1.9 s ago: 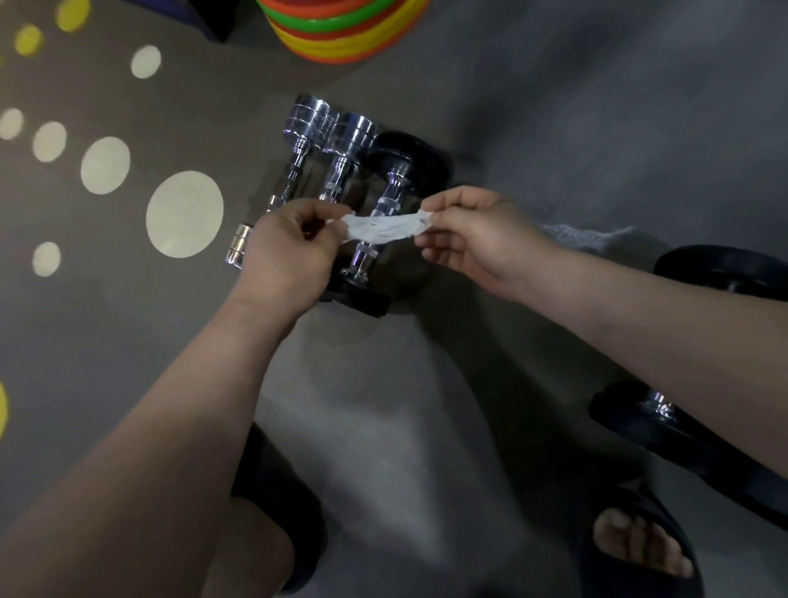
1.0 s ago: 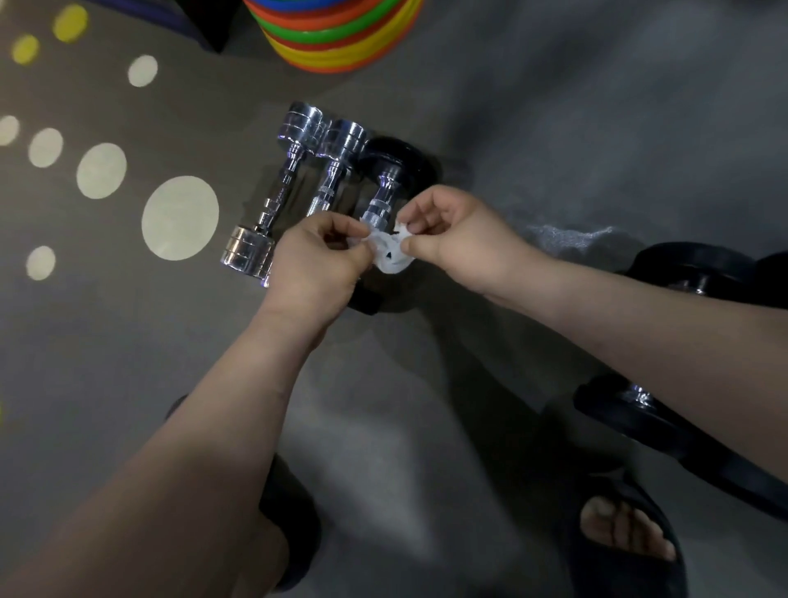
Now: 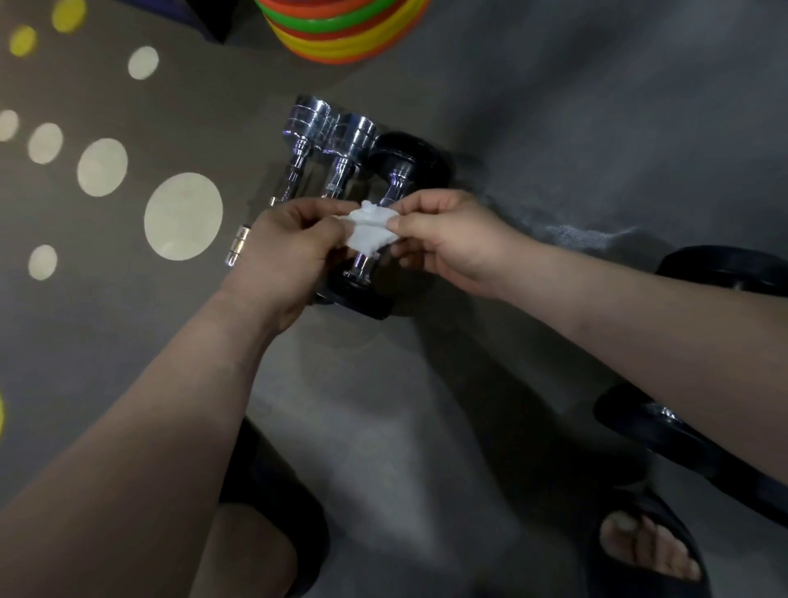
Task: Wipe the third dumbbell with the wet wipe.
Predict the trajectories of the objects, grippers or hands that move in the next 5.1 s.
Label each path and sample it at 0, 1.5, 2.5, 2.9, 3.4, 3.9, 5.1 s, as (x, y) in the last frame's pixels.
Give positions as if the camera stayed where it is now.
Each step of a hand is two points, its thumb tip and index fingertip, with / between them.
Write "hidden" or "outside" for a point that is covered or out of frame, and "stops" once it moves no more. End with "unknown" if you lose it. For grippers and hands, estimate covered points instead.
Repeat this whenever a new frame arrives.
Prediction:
white wet wipe: (371, 228) (381, 186) (384, 192) (394, 179) (376, 230) (387, 186) (410, 213)
left hand: (347, 227)/(359, 212) (383, 182)/(378, 196) (389, 184)/(374, 201) (401, 176)/(380, 189) (377, 230)/(358, 233) (391, 181)/(382, 195) (399, 200)/(411, 209)
right hand: (391, 228)/(385, 220) (427, 169)/(424, 146) (428, 174)/(435, 127) stops

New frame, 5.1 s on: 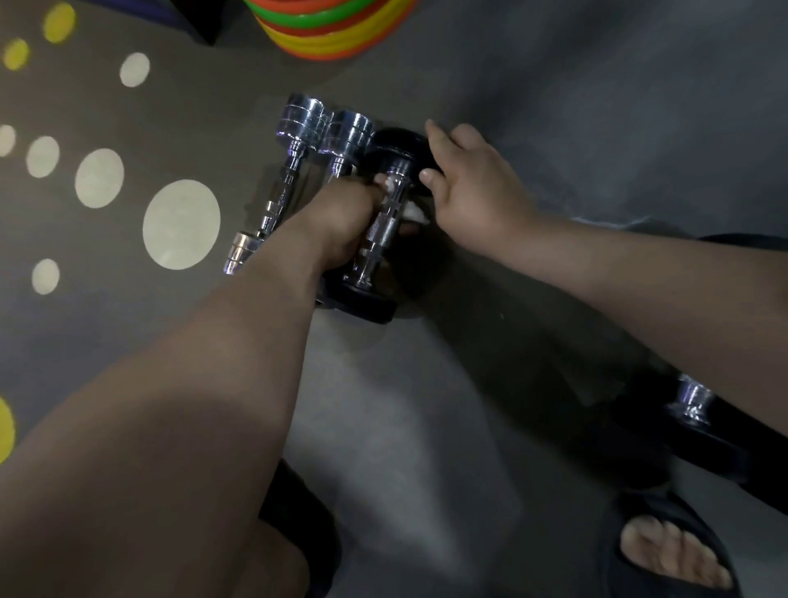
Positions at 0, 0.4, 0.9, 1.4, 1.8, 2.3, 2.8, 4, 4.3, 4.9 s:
white wet wipe: (410, 212) (373, 238) (359, 258) (370, 240) (377, 226) (379, 241) (359, 232) (403, 226) (392, 209) (394, 194)
left hand: (398, 199)/(411, 208) (384, 215)/(366, 243) (370, 271)/(330, 275) (415, 209)/(390, 211) (383, 199)/(373, 223) (384, 231)/(374, 242) (362, 234)/(362, 239) (314, 237)/(331, 226) (316, 240)/(326, 233) (320, 241)/(335, 233)
right hand: (427, 171)/(435, 121) (425, 170)/(434, 120) (424, 167)/(434, 116) (422, 168)/(432, 117) (423, 166)/(431, 116) (421, 164)/(431, 112) (420, 163)/(435, 106) (416, 232)/(416, 219) (388, 207)/(395, 212) (398, 191)/(394, 189)

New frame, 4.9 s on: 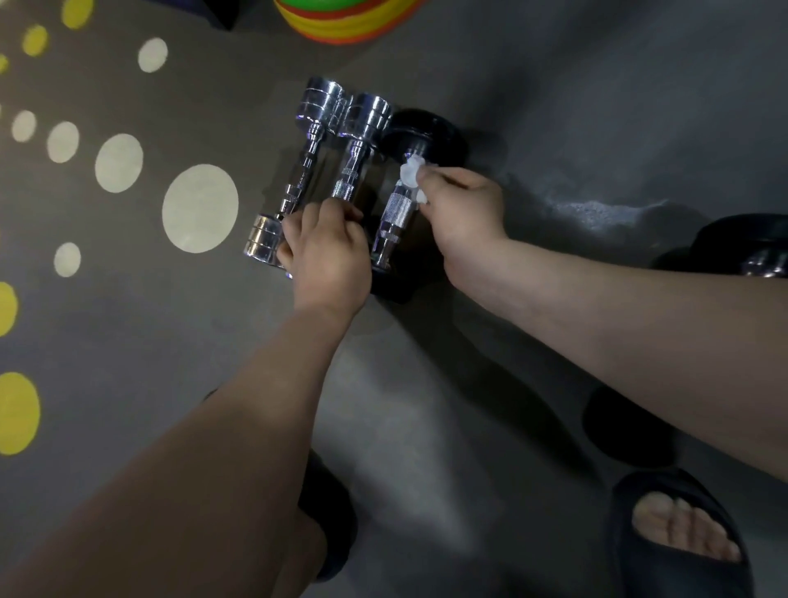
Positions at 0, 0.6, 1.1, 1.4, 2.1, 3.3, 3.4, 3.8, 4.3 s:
white wet wipe: (414, 176) (419, 179) (419, 175) (419, 177) (398, 228) (394, 207) (378, 245) (381, 238) (420, 193)
left hand: (341, 222)/(355, 215) (339, 224)/(355, 221) (333, 224)/(351, 224) (331, 225)/(351, 224) (331, 225)/(348, 227) stops
right hand: (418, 173)/(413, 172) (414, 162)/(424, 180) (406, 169)/(421, 185) (408, 169)/(420, 183) (385, 233)/(397, 232) (404, 211)/(394, 206) (392, 252)/(380, 254) (392, 243)/(379, 243) (422, 197)/(421, 193)

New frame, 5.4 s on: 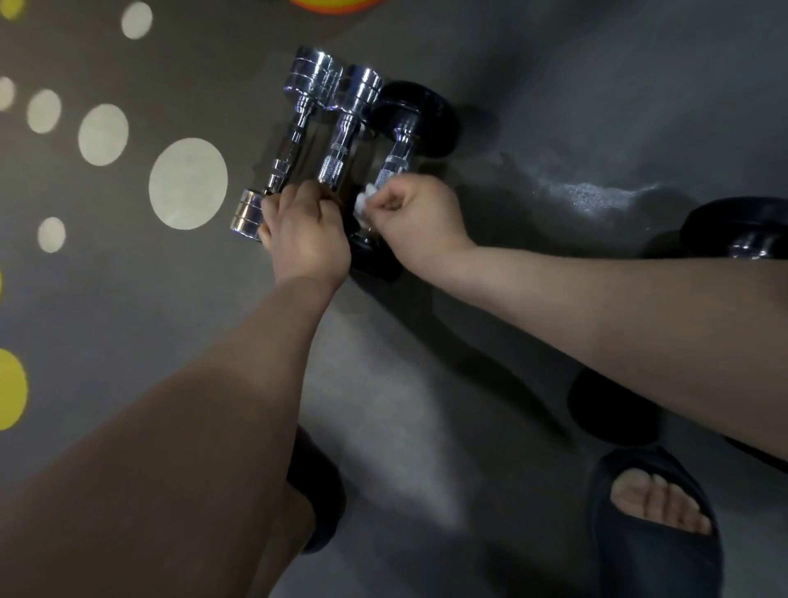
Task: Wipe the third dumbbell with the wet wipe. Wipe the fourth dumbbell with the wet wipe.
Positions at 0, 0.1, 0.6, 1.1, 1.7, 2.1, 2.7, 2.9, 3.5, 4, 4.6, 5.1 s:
white wet wipe: (366, 206) (382, 167) (436, 199) (661, 300) outside (781, 345) (783, 352) outside (751, 288) (752, 272) (743, 294) (751, 286)
left hand: (316, 203)/(333, 203) (314, 203)/(331, 203) (320, 207)/(312, 195) (625, 316)/(644, 281) outside (754, 334)/outside (777, 368)/(771, 325) outside/(750, 316) (726, 381)/(655, 349) (739, 407)/(656, 368) stops
right hand: (371, 207)/(372, 221) (388, 160)/(388, 172) (442, 203)/(438, 185) (706, 287)/(715, 265) outside outside outside/(783, 329) outside (757, 301)/(740, 278) (766, 286)/(741, 272) (764, 306)/(728, 292) (770, 304)/(737, 286)

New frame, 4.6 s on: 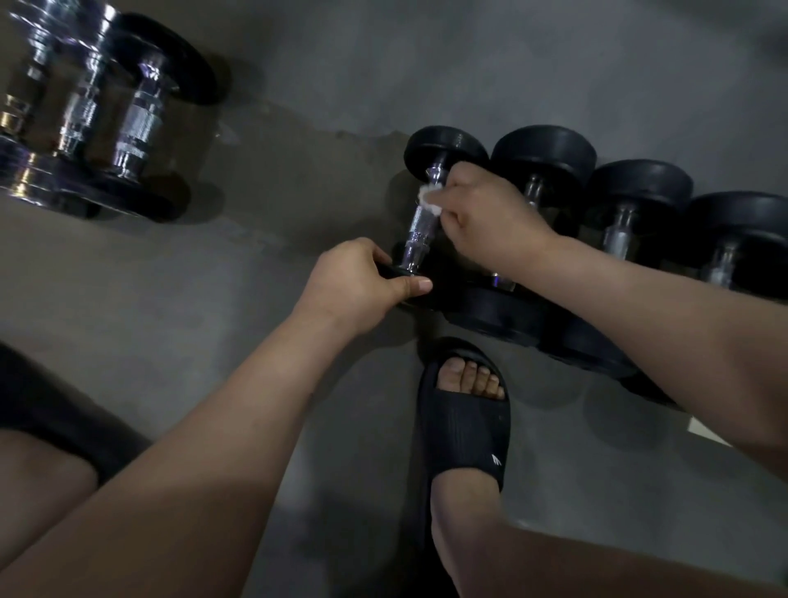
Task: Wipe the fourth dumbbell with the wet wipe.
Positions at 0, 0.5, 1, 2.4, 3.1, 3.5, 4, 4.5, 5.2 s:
white wet wipe: (430, 199) (438, 194) (433, 211) (420, 227) (458, 213) (433, 203) (419, 250) (430, 220) (422, 173)
left hand: (427, 280)/(387, 266) (427, 280)/(386, 266) (427, 279)/(387, 265) (425, 280)/(389, 265) (425, 280)/(388, 264) (425, 281)/(388, 265) (424, 282)/(390, 265) (425, 279)/(376, 257) (396, 270)/(364, 245)
right hand: (439, 204)/(425, 200) (448, 205)/(433, 196) (425, 224)/(424, 217) (431, 232)/(426, 233) (432, 223)/(436, 221) (441, 207)/(436, 202) (421, 263)/(416, 266) (434, 218)/(436, 225) (431, 181)/(434, 182)

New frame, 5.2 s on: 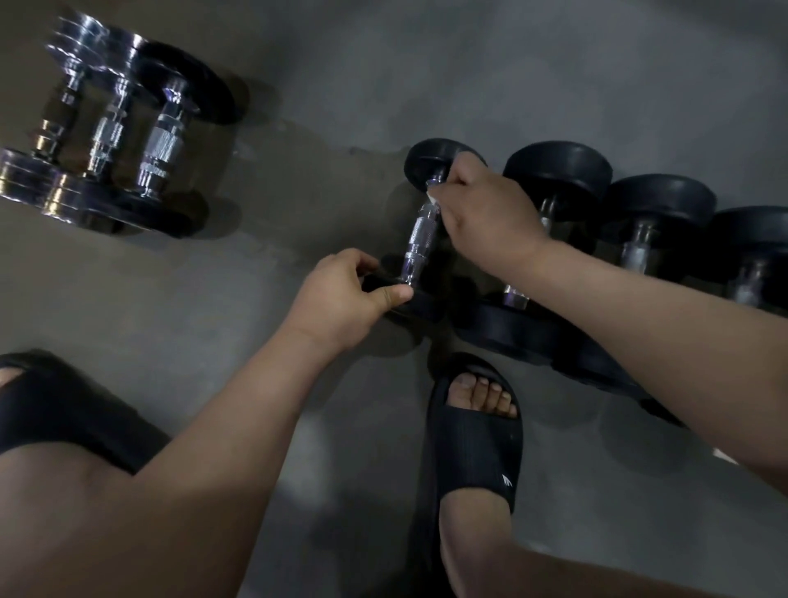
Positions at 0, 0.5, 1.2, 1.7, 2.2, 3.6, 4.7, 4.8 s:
white wet wipe: (433, 191) (418, 204) (413, 224) (395, 260) (413, 213) (407, 201) (386, 247) (384, 254)
small black dumbbell with chrome handle: (424, 232) (412, 230) (415, 233) (415, 228) (408, 229) (403, 227) stops
left hand: (406, 287)/(375, 262) (412, 294)/(373, 292) (419, 303)/(369, 269) (410, 297)/(363, 263) (395, 293)/(352, 254) (387, 289)/(352, 261) (370, 288)/(351, 274) (372, 288)/(349, 269)
right hand: (442, 199)/(446, 199) (429, 211)/(421, 200) (422, 221)/(419, 219) (406, 273)/(396, 276) (417, 211)/(410, 205) (425, 208)/(410, 194) (393, 255)/(380, 254) (395, 263)/(377, 262)

